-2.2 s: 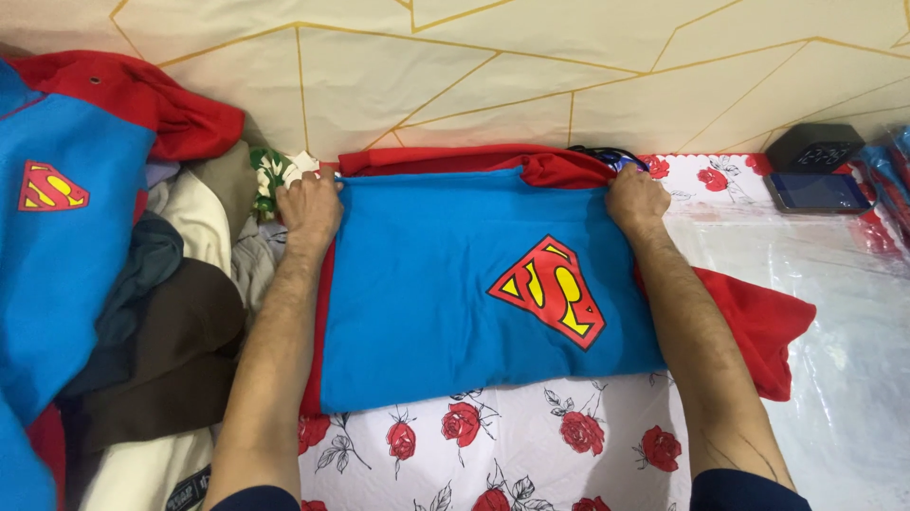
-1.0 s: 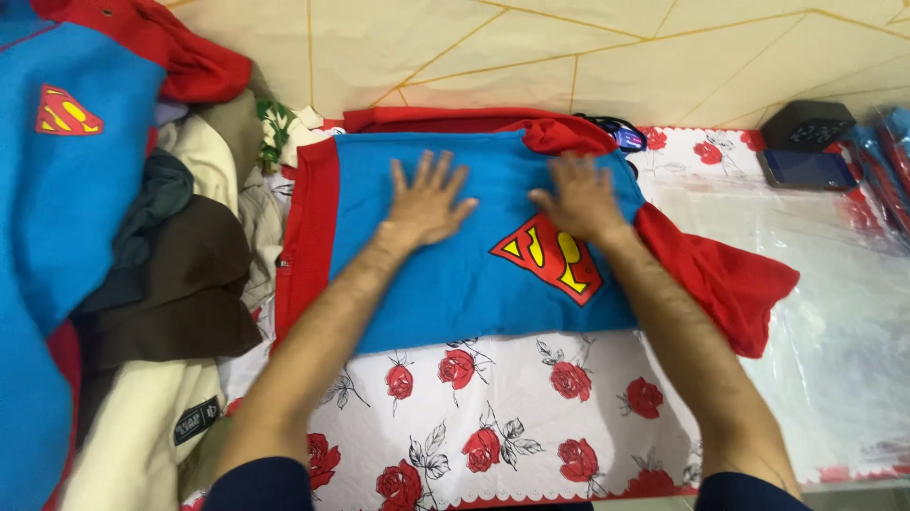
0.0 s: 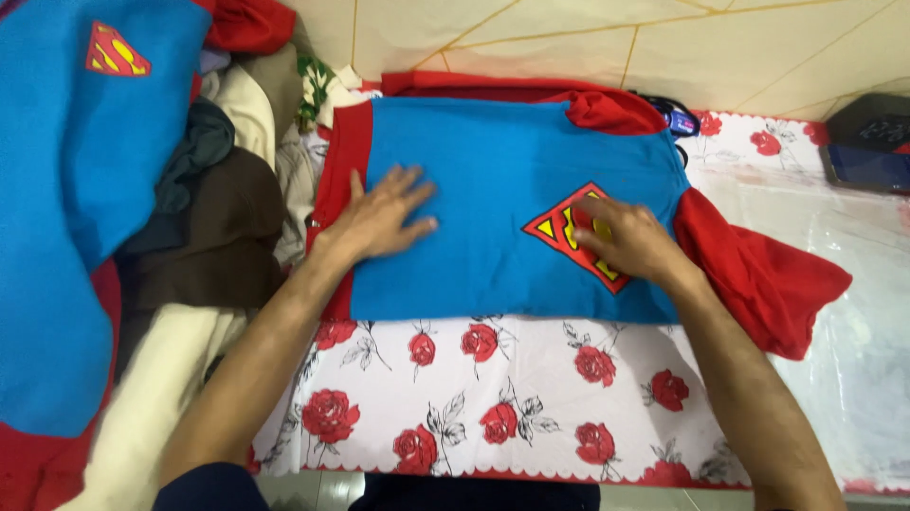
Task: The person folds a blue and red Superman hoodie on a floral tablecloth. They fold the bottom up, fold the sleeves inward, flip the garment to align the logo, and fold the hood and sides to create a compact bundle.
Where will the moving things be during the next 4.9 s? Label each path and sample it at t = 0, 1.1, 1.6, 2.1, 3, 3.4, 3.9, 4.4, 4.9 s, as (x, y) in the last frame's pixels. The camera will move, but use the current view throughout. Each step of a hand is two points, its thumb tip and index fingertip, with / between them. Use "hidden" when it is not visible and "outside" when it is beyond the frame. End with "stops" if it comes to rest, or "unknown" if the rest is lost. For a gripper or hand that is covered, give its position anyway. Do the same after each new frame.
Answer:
blue and red Superman hoodie: (526, 213) (536, 188) (534, 190) (542, 206) (562, 219) (569, 221) (566, 225) (553, 230) (554, 239)
left hand: (433, 225)/(433, 188) (386, 180)/(388, 163) (432, 266)/(431, 247) (507, 395)/(504, 376) (601, 377)/(596, 350) (588, 352)/(591, 306) (550, 324)/(568, 315) (546, 333)/(568, 323) (536, 466)/(576, 364)
right hand: (570, 240)/(571, 209) (618, 197)/(613, 186) (553, 255)/(553, 255) (613, 333)/(589, 328) (637, 288)/(651, 275) (626, 321)/(640, 318) (667, 374)/(651, 344) (578, 405)/(590, 370) (588, 472)/(582, 379)

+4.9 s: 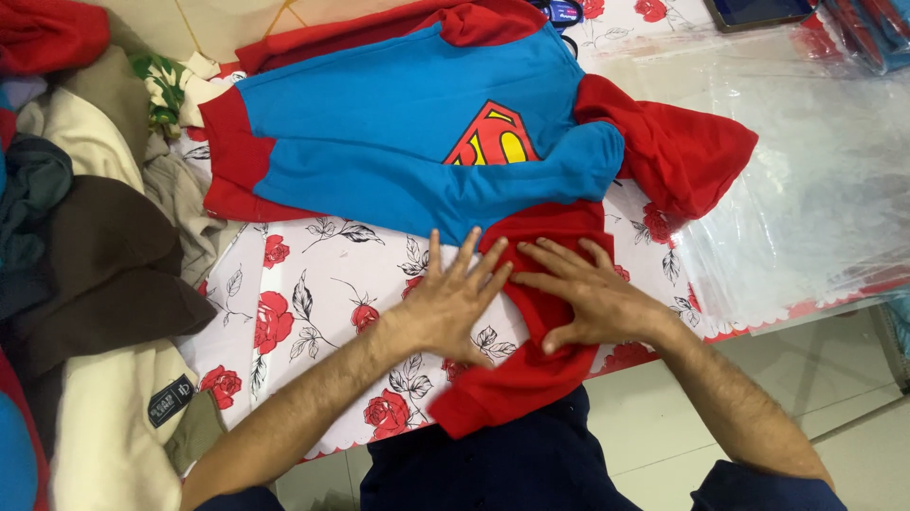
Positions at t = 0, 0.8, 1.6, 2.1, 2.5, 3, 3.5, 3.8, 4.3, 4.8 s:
blue and red Superman hoodie: (448, 153) (450, 158) (450, 157) (437, 165) (438, 175) (434, 191) (445, 186) (443, 184) (449, 191) (432, 189)
left hand: (495, 372)/(508, 268) (504, 318)/(511, 268) (398, 226)/(417, 193) (308, 245)/(320, 220) (310, 319)/(324, 303) (361, 282)/(350, 244) (368, 216)/(354, 175) (366, 201)/(352, 162) (371, 156)/(349, 120) (411, 100)/(399, 70)
right hand: (540, 360)/(519, 281) (525, 320)/(530, 287) (484, 282)/(495, 242) (506, 264)/(508, 270) (516, 287)/(515, 293) (543, 191)/(549, 172) (568, 193)/(596, 149) (565, 161)/(590, 133) (527, 128)/(546, 95) (409, 83)/(413, 55)

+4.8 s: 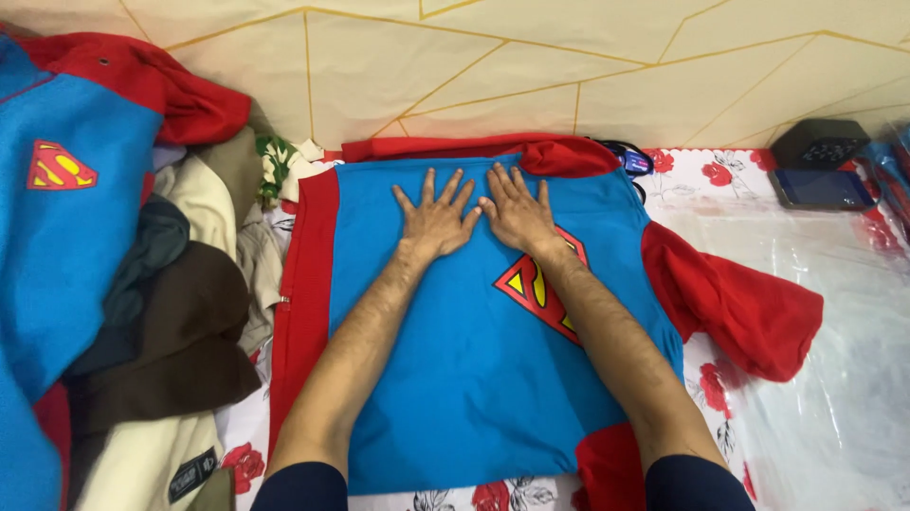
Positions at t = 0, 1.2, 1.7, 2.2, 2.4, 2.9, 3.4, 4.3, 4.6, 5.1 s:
left hand: (478, 212)/(472, 183) (434, 200)/(431, 176) (378, 197)/(372, 177) (473, 227)/(469, 204) (446, 224)/(439, 197) (385, 202)/(366, 176) (429, 213)/(417, 188) (459, 250)/(446, 223) (458, 289)/(454, 253) (392, 282)/(380, 248)
right hand: (480, 198)/(487, 173) (514, 198)/(523, 175) (561, 195)/(577, 176) (467, 247)/(469, 216) (523, 224)/(534, 197) (570, 201)/(591, 182) (465, 220)/(472, 193) (499, 256)/(507, 233) (511, 287)/(516, 252) (578, 285)/(593, 256)

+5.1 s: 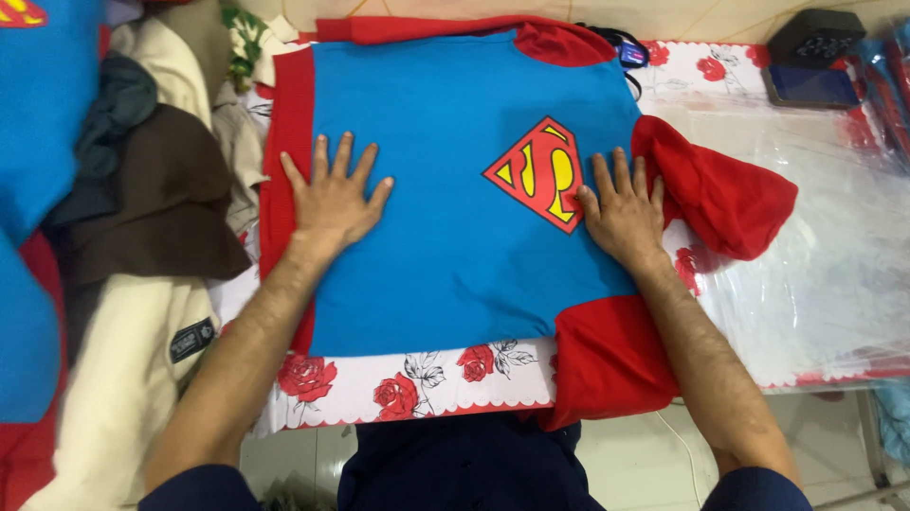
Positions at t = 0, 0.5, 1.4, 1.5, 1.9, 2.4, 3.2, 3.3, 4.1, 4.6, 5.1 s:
left hand: (388, 183)/(374, 148) (472, 272)/(463, 219) (490, 341)/(497, 317) (489, 335)/(490, 323) (471, 329)/(482, 326) (467, 333)/(474, 325) (422, 352)/(421, 331) (406, 357)/(403, 343) (443, 336)/(444, 306) (437, 326)/(424, 264) (377, 313)/(360, 257)
right hand: (580, 188)/(596, 159) (501, 258)/(506, 213) (643, 255)/(644, 254) (639, 256)/(643, 256) (644, 248)/(649, 254) (652, 253)/(661, 249) (536, 341)/(541, 332) (527, 348)/(529, 332) (514, 314)/(516, 301) (477, 333)/(475, 262) (488, 311)/(487, 254)

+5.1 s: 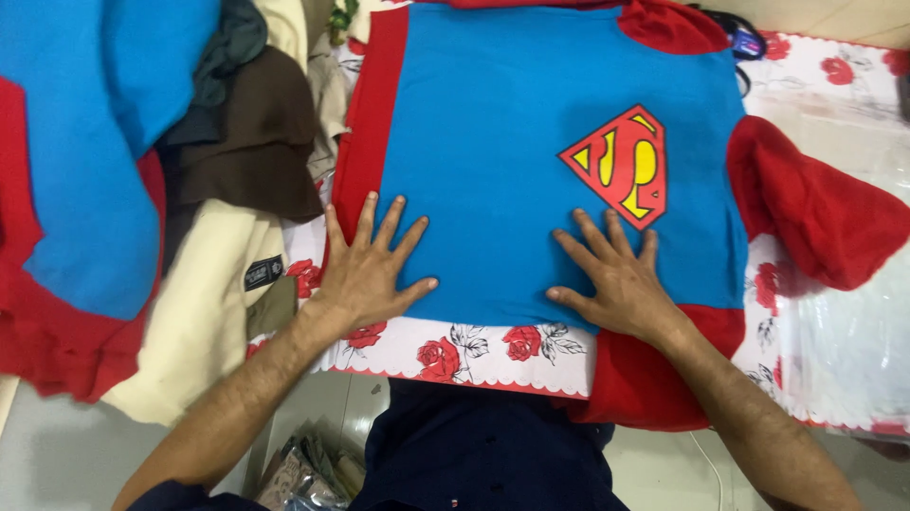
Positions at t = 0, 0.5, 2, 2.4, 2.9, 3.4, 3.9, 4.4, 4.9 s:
left hand: (435, 280)/(426, 221) (508, 324)/(513, 310) (512, 319)/(530, 313) (524, 323)/(525, 316) (545, 311)/(551, 302) (535, 323)/(568, 297) (562, 320)/(576, 266) (571, 317)/(583, 259) (534, 304)/(526, 234)
right hand: (548, 295)/(555, 237) (548, 323)/(552, 320) (558, 327)/(553, 322) (572, 325)/(569, 324) (578, 326)/(574, 321) (590, 327)/(581, 318) (595, 328)/(602, 333) (572, 300)/(589, 251) (610, 326)/(631, 257)

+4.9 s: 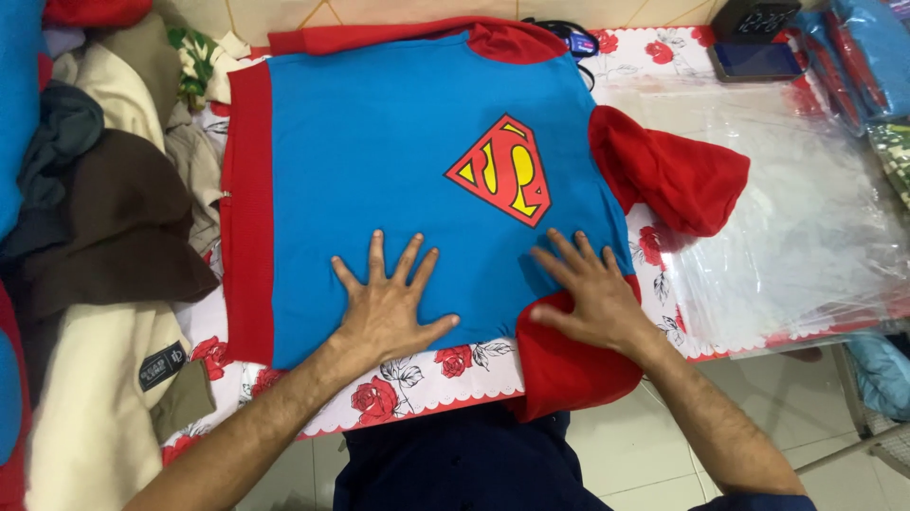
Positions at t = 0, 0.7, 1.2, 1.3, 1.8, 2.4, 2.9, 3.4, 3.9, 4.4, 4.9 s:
left hand: (453, 319)/(432, 254) (517, 303)/(514, 245) (440, 298)/(431, 241) (449, 286)/(432, 232) (468, 271)/(458, 222) (347, 277)/(335, 232) (398, 293)/(387, 240) (308, 283)/(280, 240) (432, 218)/(413, 177) (344, 204)/(319, 167) (443, 185)/(423, 155)
right hand: (527, 320)/(530, 252) (525, 276)/(552, 213) (561, 271)/(563, 220) (574, 232)/(587, 203) (504, 255)/(512, 205) (512, 253)/(516, 209) (425, 337)/(407, 266) (453, 329)/(429, 271) (432, 219)/(420, 179) (518, 186)/(517, 158) (436, 200)/(431, 159)

